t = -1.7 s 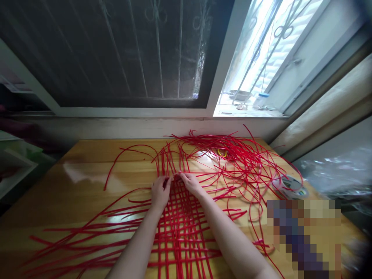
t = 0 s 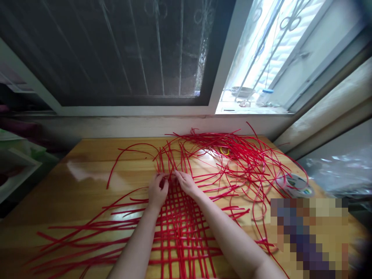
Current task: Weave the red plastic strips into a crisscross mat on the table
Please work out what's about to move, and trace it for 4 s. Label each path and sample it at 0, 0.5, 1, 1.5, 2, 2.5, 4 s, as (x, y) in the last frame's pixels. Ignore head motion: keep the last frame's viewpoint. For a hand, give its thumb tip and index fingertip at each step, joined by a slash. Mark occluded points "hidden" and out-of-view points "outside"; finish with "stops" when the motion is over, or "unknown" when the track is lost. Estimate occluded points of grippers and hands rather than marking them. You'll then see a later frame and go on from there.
red plastic strip: (199, 176) (193, 177) (189, 177) (187, 177) (186, 178) (163, 180) (161, 179)
left hand: (165, 180)/(168, 174) (153, 177)/(143, 167) (147, 174)/(140, 168) (159, 177)/(158, 173) (154, 174)/(151, 165) (141, 181)/(128, 167) (126, 182)/(124, 177)
right hand: (175, 172)/(171, 176) (169, 183)/(166, 176) (165, 178)/(166, 182) (166, 177)/(167, 183) (165, 179)/(163, 179) (167, 180)/(163, 176) (183, 188)/(185, 173)

